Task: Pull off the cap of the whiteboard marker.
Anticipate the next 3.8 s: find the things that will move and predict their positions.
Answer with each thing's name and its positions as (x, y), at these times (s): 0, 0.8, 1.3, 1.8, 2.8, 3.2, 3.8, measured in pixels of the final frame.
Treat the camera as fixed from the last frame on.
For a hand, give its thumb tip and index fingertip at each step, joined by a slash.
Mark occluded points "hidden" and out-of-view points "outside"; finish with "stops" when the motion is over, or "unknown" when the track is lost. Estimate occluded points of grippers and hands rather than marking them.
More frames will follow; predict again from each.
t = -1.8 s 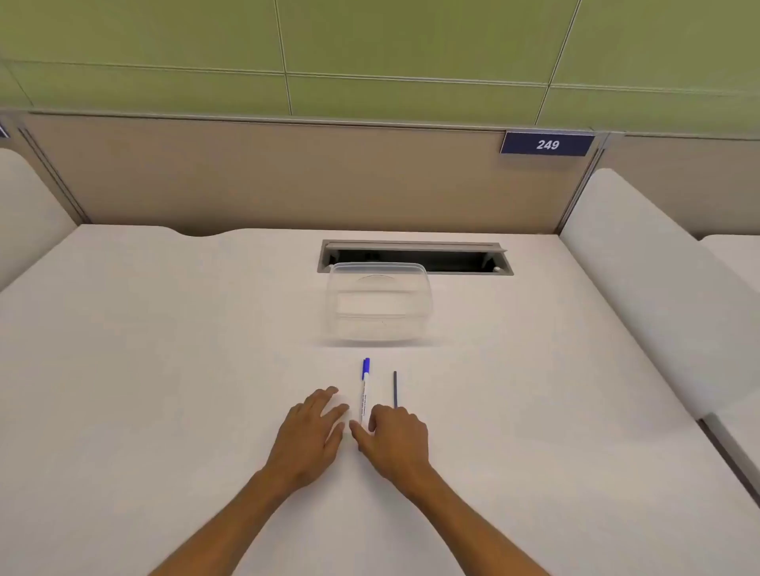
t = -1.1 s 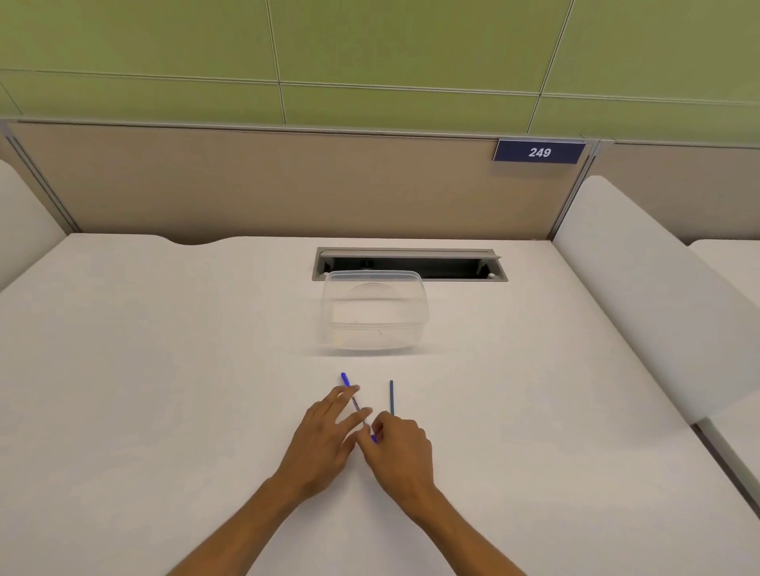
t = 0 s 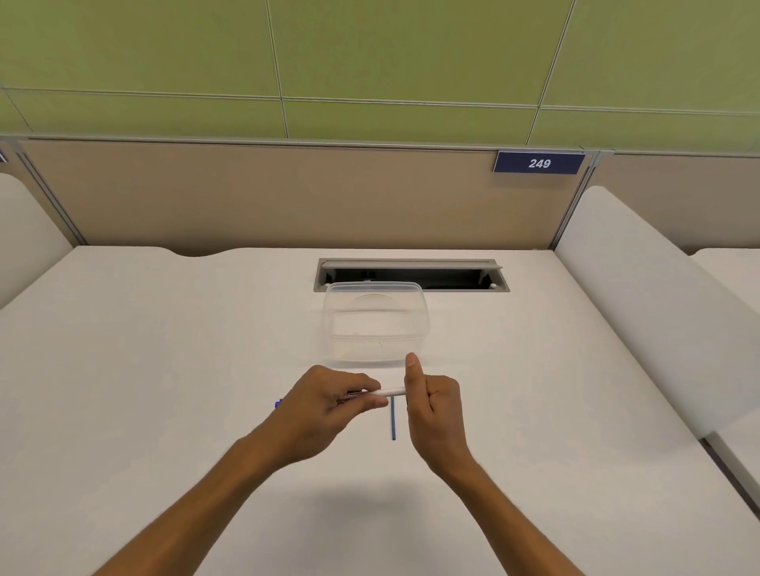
white marker with blue cap: (349, 397) (341, 378) (354, 385) (335, 360) (331, 342) (343, 361) (337, 342)
left hand: (385, 396)/(379, 407) (374, 386)/(359, 384) (384, 379)/(375, 402) (374, 368)/(366, 358) (381, 353)/(369, 345) (389, 357)/(377, 389) (392, 349)/(373, 358)
right hand: (410, 357)/(427, 414) (404, 350)/(416, 401) (419, 333)/(421, 381) (402, 321)/(415, 378) (411, 292)/(434, 360) (434, 301)/(436, 348) (425, 280)/(447, 351)

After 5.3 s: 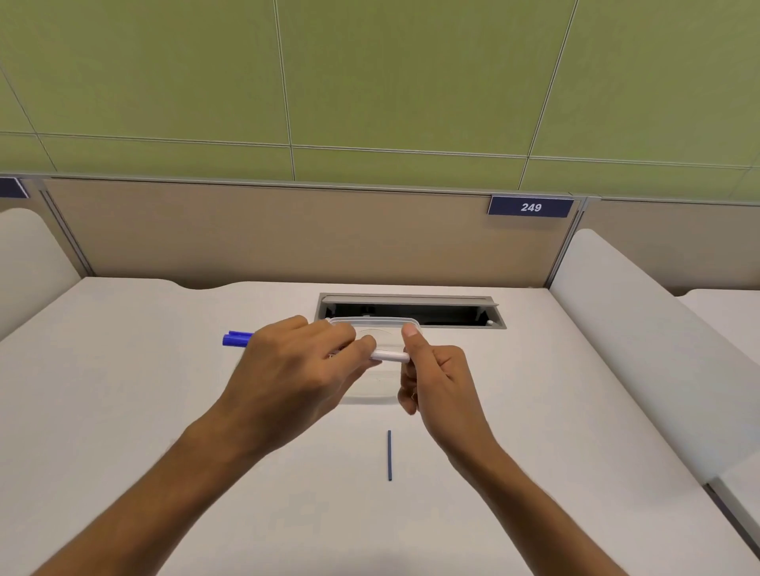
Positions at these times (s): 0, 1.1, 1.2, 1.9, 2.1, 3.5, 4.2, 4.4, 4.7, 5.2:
white marker with blue cap: (324, 349) (319, 366) (318, 368) (319, 361) (319, 364) (320, 374) (326, 384) stops
left hand: (370, 358)/(355, 351) (367, 369)/(359, 375) (363, 364)/(359, 373) (368, 362)/(359, 372) (368, 363)/(357, 376) (370, 374)/(357, 387) (378, 387)/(370, 396) (382, 393)/(370, 402) (380, 392)/(370, 402) (382, 393)/(374, 397)
right hand: (405, 323)/(421, 392) (399, 343)/(393, 389) (399, 349)/(395, 382) (400, 346)/(396, 374) (400, 351)/(394, 372) (402, 359)/(399, 402) (417, 365)/(413, 412) (416, 375)/(413, 415) (411, 382)/(406, 394) (422, 369)/(420, 415)

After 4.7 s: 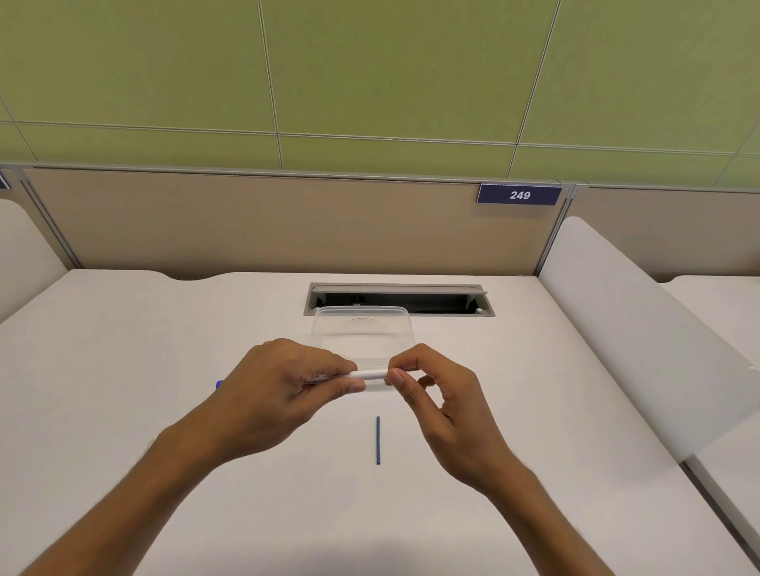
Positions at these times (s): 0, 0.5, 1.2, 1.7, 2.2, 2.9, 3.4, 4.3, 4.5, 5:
white marker with blue cap: (309, 379) (309, 373) (308, 376) (309, 374) (310, 366) (310, 356) (310, 352) (312, 360) (310, 356) (303, 354)
short blue marker end cap: (396, 373) (399, 371) (398, 376) (401, 365) (398, 362) (394, 359) (399, 355) (398, 360) (398, 361) (393, 357)
left hand: (359, 377)/(351, 388) (361, 379)/(355, 383) (361, 382)/(353, 387) (360, 372)/(349, 385) (362, 365)/(341, 378) (361, 362)/(353, 369) (358, 358)/(350, 357) (361, 366)/(361, 367) (360, 364)/(358, 364) (353, 358)/(350, 366)
right hand: (391, 368)/(387, 380) (402, 355)/(400, 400) (399, 356)/(394, 399) (390, 362)/(388, 373) (393, 347)/(392, 382) (395, 342)/(392, 376) (389, 357)/(391, 356) (389, 355)/(392, 362) (396, 344)/(392, 373) (385, 363)/(384, 358)

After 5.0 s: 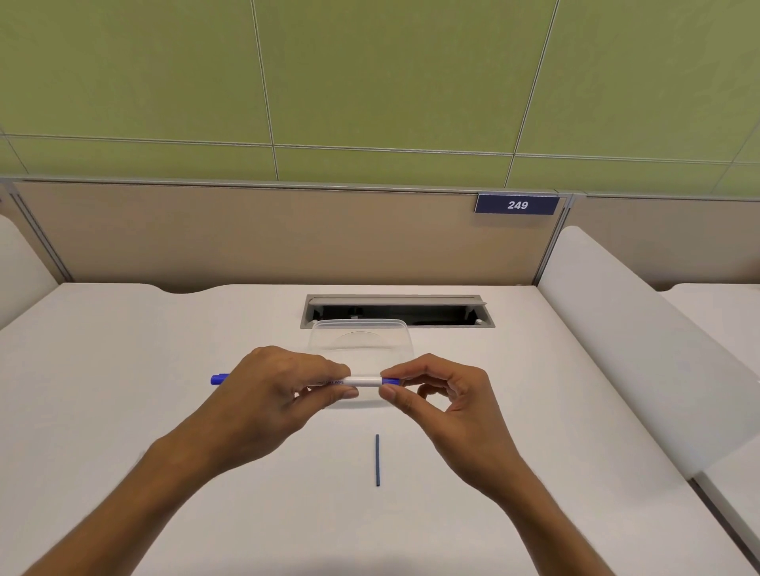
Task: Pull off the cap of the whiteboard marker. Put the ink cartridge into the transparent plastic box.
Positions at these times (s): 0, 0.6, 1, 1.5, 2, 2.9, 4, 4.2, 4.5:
white marker with blue cap: (298, 380) (300, 382) (300, 380) (290, 386) (283, 384) (243, 399) (229, 408) (239, 422) (253, 425)
short blue marker end cap: (393, 381) (392, 384) (391, 386) (388, 384) (381, 392) (357, 434) (339, 452) stops
left hand: (350, 384)/(347, 391) (354, 387)/(353, 391) (352, 387)/(349, 394) (344, 388)/(333, 399) (335, 394)/(335, 393) (300, 403)/(297, 410) (279, 413)/(281, 414) (285, 424)/(282, 428) (287, 424)/(284, 424)
right hand: (385, 388)/(383, 382) (387, 380)/(383, 384) (390, 368)/(385, 406) (391, 388)/(385, 386) (396, 391)/(390, 392) (362, 451)/(359, 457) (332, 438)/(334, 442) (322, 411)/(306, 419) (326, 421)/(319, 427)

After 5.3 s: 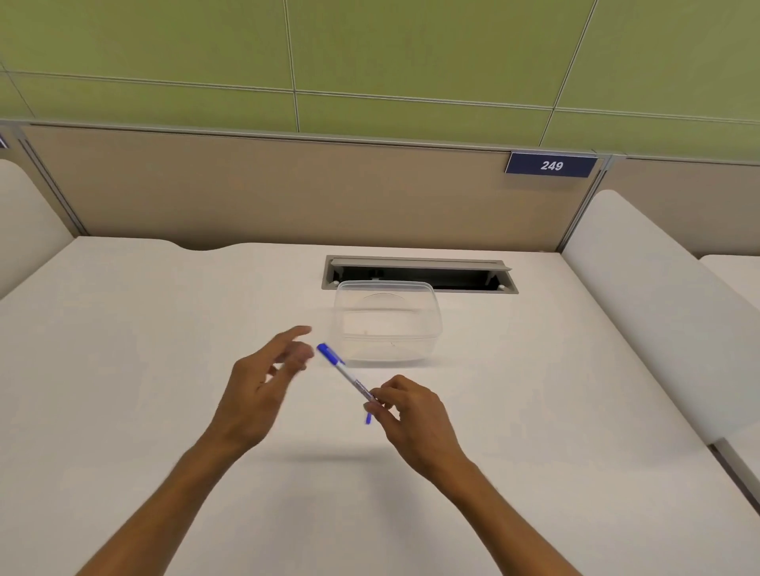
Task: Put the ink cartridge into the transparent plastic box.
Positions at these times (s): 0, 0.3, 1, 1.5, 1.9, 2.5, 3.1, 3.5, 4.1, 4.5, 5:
white marker with blue cap: (353, 379) (368, 376) (328, 418) (333, 390) (326, 421) (331, 411) (336, 357) (343, 338) (325, 435) (295, 439) (267, 442)
left hand: (298, 353)/(311, 341) (288, 449)/(272, 411) (282, 460)/(267, 423) (282, 461)/(267, 424) (282, 460)/(268, 423) (282, 462)/(267, 424) (282, 461)/(267, 426) (281, 462)/(267, 425) (317, 456)/(315, 415) (291, 443)/(295, 435) (257, 445)/(262, 435)
right hand: (369, 400)/(367, 400) (356, 403)/(353, 403) (324, 432)/(327, 428) (322, 409)/(326, 412) (326, 436)/(330, 438) (324, 433)/(331, 439) (326, 388)/(332, 393) (336, 380)/(340, 388) (339, 440)/(344, 440) (334, 416)/(336, 434) (335, 416)/(342, 419)

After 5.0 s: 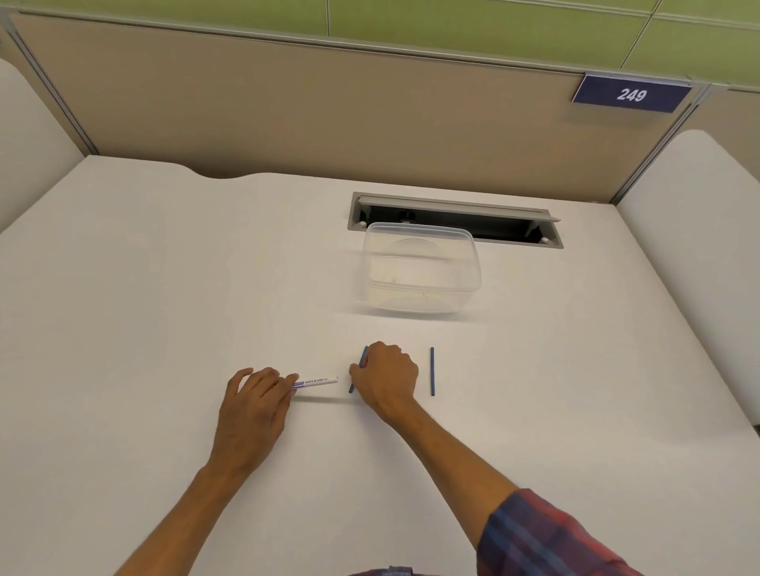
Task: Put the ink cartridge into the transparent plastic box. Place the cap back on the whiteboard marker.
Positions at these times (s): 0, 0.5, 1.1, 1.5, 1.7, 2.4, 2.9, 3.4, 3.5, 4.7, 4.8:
white marker with blue cap: (292, 386) (300, 377) (308, 373) (314, 374) (325, 373) (336, 368) (345, 364) (351, 368) stops
thin dark blue ink cartridge: (359, 369) (390, 286) (406, 271) stops
thin dark blue ink cartridge: (432, 371) (432, 371) (432, 371) (432, 371) (432, 371) (441, 356) (440, 357) (434, 364) (438, 359) stops
left hand: (282, 389)/(287, 378) (292, 377)/(296, 369) (301, 369)/(303, 366) (311, 369)/(312, 364) (321, 370)/(322, 365) (334, 370)/(336, 360) (341, 368)/(345, 357) (346, 373)/(351, 360) (346, 371)/(350, 360) (348, 373)/(351, 365) (350, 375)/(354, 366)
right hand: (361, 364)/(368, 368) (391, 296)/(391, 293) (426, 227)/(427, 225) (443, 320)/(447, 315) (436, 352)/(442, 353) (439, 363)/(439, 367) (446, 356)/(438, 354) (438, 361)/(431, 359) (444, 357)/(436, 355) (446, 353)/(448, 345) (453, 352)/(446, 344)

